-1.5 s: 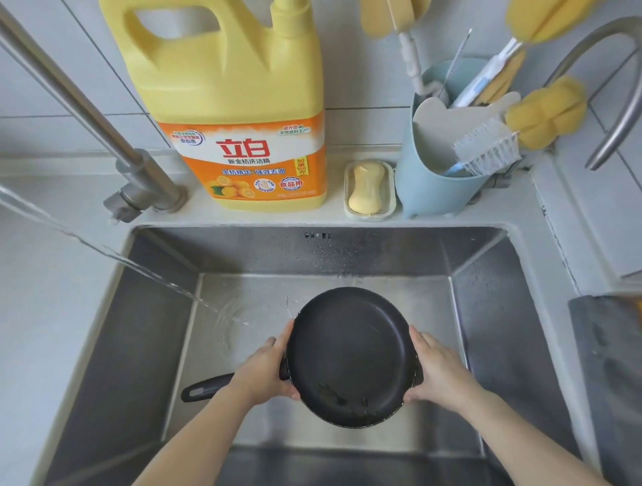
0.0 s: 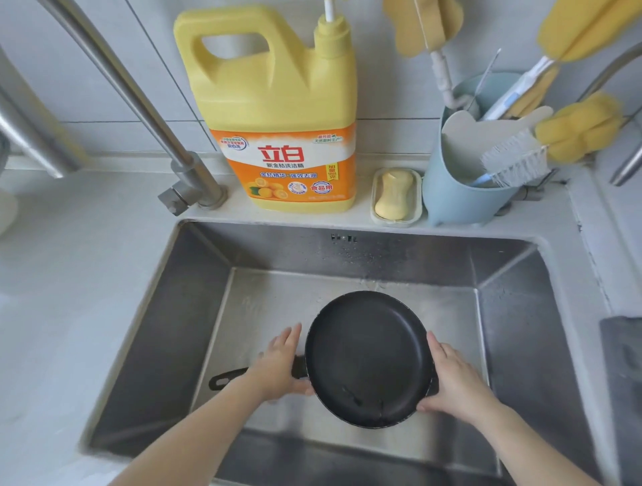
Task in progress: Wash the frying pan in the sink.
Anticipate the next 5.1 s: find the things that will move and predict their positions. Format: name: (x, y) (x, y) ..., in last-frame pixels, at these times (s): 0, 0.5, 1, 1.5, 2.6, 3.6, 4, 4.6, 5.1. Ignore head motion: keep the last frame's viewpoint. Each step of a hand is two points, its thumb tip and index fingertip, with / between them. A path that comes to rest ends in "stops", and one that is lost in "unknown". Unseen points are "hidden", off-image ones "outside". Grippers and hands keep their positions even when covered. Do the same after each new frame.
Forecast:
black frying pan: (367, 359) (366, 360) (371, 333) (484, 216) hidden hidden hidden hidden hidden
left hand: (315, 390)/(295, 321) (321, 397)/(309, 318) (310, 382)/(281, 286) (309, 330)/(111, 98) unknown
right hand: (410, 407)/(430, 324) (414, 413)/(429, 323) (431, 397)/(468, 293) (597, 372)/outside unknown

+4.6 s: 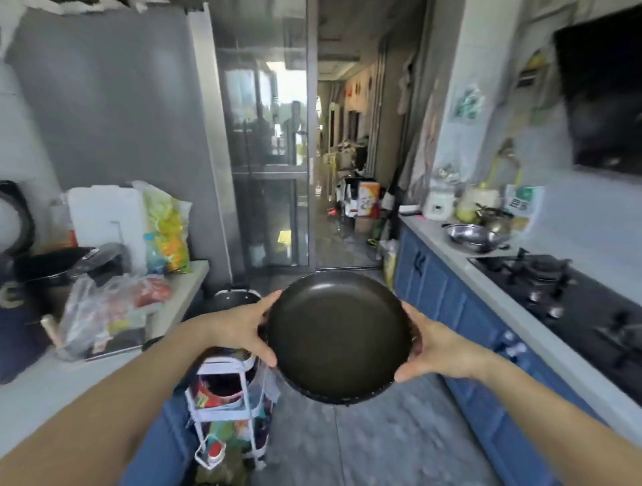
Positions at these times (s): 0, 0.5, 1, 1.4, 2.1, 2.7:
black frying pan: (339, 337) (533, 338) outside outside outside outside
left hand: (270, 369)/(290, 296) (472, 329)/(487, 280) outside outside outside outside
right hand: (397, 378)/(388, 301) (595, 407)/(613, 335) outside outside outside outside

